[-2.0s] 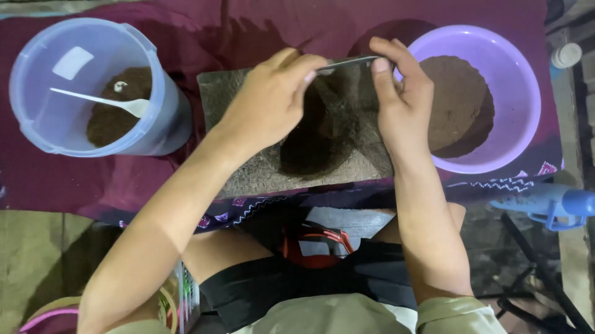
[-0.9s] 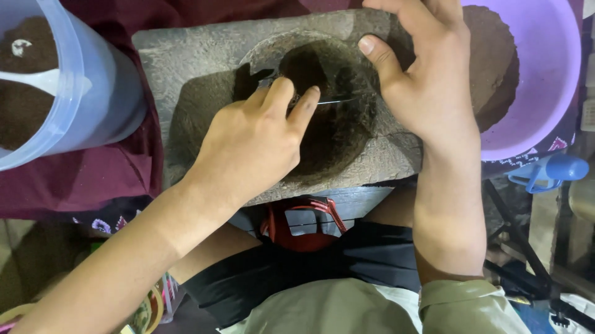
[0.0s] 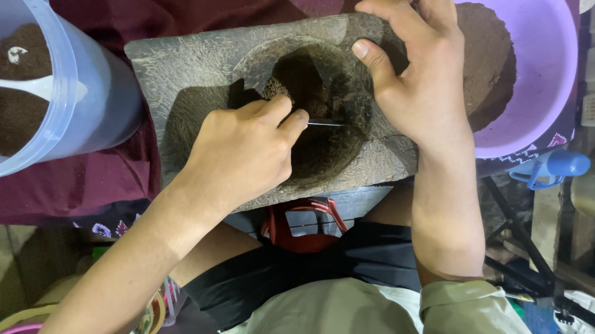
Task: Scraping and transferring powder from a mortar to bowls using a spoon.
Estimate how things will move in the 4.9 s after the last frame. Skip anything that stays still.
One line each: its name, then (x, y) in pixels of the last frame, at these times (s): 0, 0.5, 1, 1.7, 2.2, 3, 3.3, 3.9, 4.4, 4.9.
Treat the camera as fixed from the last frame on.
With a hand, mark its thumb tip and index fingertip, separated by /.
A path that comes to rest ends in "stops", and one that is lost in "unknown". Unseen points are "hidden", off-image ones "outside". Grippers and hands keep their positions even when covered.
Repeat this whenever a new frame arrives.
metal spoon: (296, 121) (302, 125) (290, 108) (288, 107) (289, 104) (289, 106) (288, 103) (287, 112) (289, 109) (299, 107)
left hand: (284, 134)/(294, 115) (274, 129)/(278, 149) (277, 122)/(287, 101) (279, 121)/(287, 106) (273, 116)/(288, 96) (274, 118)/(281, 109) (273, 121)/(278, 113) (274, 124)/(278, 117) (281, 112)/(281, 112) (283, 96)/(290, 97)

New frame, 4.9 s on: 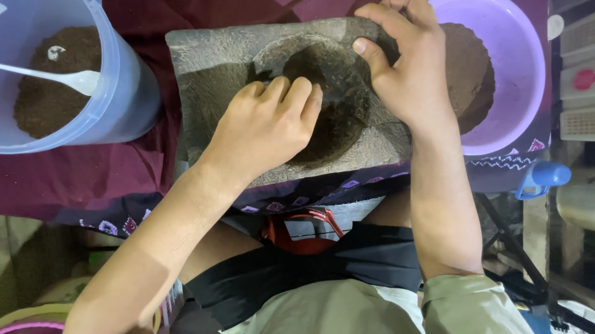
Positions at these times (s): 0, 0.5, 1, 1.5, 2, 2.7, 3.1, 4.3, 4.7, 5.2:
metal spoon: (307, 96) (310, 93) (304, 99) (286, 64) (293, 50) (291, 86) (292, 87) (294, 71) (283, 78) (274, 67)
left hand: (293, 87)/(299, 88) (299, 91)/(314, 79) (288, 99)/(291, 100) (264, 68)/(281, 49) (254, 50)/(276, 50) (286, 63)/(290, 67) (290, 60)/(291, 68) (293, 50)/(294, 64) (278, 47)/(279, 62) (263, 65)/(268, 67)
right hand: (359, 50)/(358, 15) (359, 50)/(357, 16) (357, 48)/(358, 15) (358, 46)/(359, 13) (359, 44)/(359, 11) (362, 43)/(366, 10) (363, 40)/(370, 7) (363, 41)/(366, 9) (367, 45)/(371, 14) (368, 46)/(374, 15)

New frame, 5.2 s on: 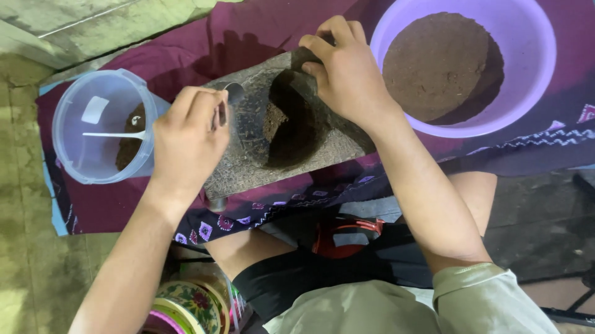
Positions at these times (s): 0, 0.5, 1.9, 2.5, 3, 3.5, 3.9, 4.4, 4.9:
metal spoon: (225, 100) (239, 130) (250, 121) (257, 118) (261, 106) (268, 106) (262, 109) (272, 106) (271, 119)
left hand: (219, 100)/(218, 101) (233, 125)/(238, 126) (242, 113)/(240, 121) (242, 118)/(245, 116) (254, 100)/(258, 95) (267, 102)/(270, 97) (262, 96)/(265, 92) (275, 103)/(277, 101) (273, 119)/(281, 111)

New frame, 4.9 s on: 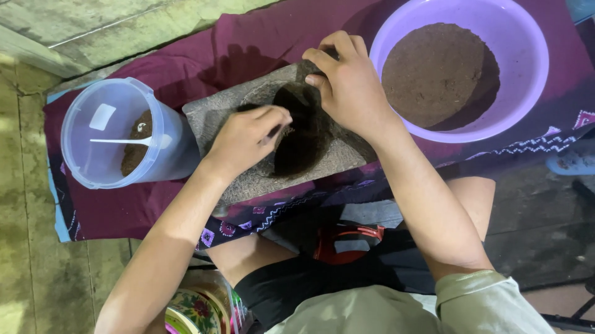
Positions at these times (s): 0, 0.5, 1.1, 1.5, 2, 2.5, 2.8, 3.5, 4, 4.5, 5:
metal spoon: (277, 128) (276, 123) (274, 122) (275, 121) (266, 118) (268, 122) (277, 127) (277, 122) (284, 132) (283, 128) (246, 91)
left hand: (279, 128)/(286, 120) (282, 123)/(279, 125) (277, 122)/(274, 123) (276, 120)/(276, 122) (268, 116)/(263, 119) (269, 118)/(268, 121) (270, 128)/(272, 119) (278, 121)/(275, 124) (282, 133)/(293, 123) (285, 130)/(289, 126) (253, 75)/(242, 88)
right hand: (316, 78)/(304, 57) (317, 79)/(306, 56) (315, 80)/(304, 57) (318, 81)/(305, 57) (318, 80)/(305, 57) (317, 81)/(305, 58) (317, 80)/(306, 57) (318, 83)/(307, 60) (318, 84)/(307, 60) (318, 81)/(307, 57) (307, 87)/(305, 63)

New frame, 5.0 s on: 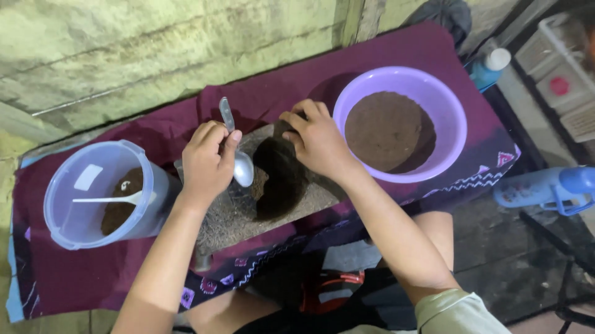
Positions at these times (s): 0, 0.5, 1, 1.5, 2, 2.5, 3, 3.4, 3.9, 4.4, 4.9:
metal spoon: (234, 142) (249, 150) (259, 148) (265, 147) (281, 156) (283, 161) (292, 166) (314, 163) (315, 163) (389, 150) (452, 158)
left hand: (241, 129)/(230, 140) (255, 142)/(248, 146) (257, 150)/(254, 149) (260, 149)/(252, 153) (242, 151)/(252, 136) (246, 141)/(249, 140) (249, 139)/(251, 137) (249, 141)/(252, 137) (251, 140)/(251, 136) (260, 145)/(260, 141) (261, 150)/(262, 145)
right hand: (284, 137)/(282, 119) (279, 142)/(276, 116) (274, 154)/(269, 149) (270, 149)/(268, 143) (290, 166)/(296, 169) (279, 172)/(292, 180) (299, 159)/(308, 164) (329, 149)/(340, 156) (335, 146)/(347, 156) (426, 142)/(443, 154) (469, 169)/(468, 190)

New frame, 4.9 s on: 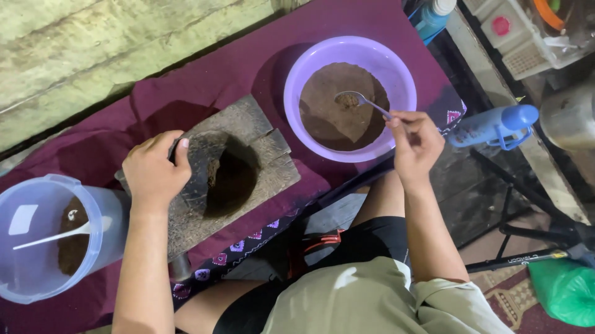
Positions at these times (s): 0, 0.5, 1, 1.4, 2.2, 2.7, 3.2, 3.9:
metal spoon: (377, 108) (385, 109) (253, 143) (195, 159) (231, 153) (252, 142) (250, 146) (368, 99)
left hand: (185, 141)/(184, 135) (186, 140)/(184, 136) (170, 145)/(173, 140) (168, 145)/(169, 140) (171, 145)/(172, 140) (173, 143)/(173, 137) (173, 144)/(173, 140) (188, 146)/(188, 141)
right hand: (393, 116)/(396, 136) (403, 122)/(404, 142) (276, 154)/(286, 165) (199, 157)/(215, 171) (241, 139)/(251, 144) (269, 122)/(283, 129) (267, 122)/(281, 130) (386, 100)/(390, 116)

